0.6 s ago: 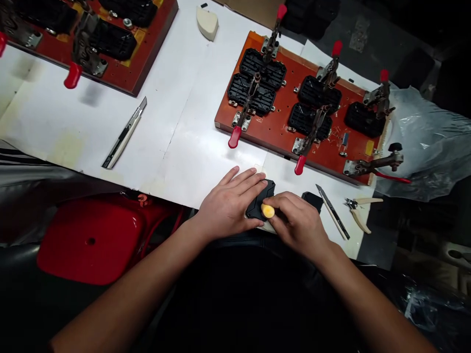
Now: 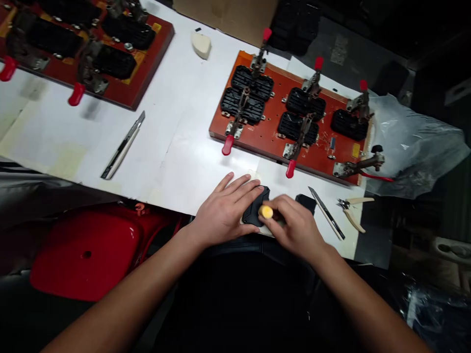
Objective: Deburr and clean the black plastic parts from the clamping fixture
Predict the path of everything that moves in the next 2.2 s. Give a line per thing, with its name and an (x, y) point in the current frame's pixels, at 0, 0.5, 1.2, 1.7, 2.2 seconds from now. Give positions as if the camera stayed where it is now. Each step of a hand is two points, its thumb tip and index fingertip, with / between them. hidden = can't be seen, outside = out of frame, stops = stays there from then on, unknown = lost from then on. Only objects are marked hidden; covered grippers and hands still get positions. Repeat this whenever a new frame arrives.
yellow-handled deburring tool: (266, 212) (271, 202) (274, 203) (273, 227) (328, 130)
right hand: (268, 218)/(265, 211) (267, 201)/(274, 200) (270, 213)/(271, 209) (277, 223)/(269, 222) (321, 135)/(336, 125)

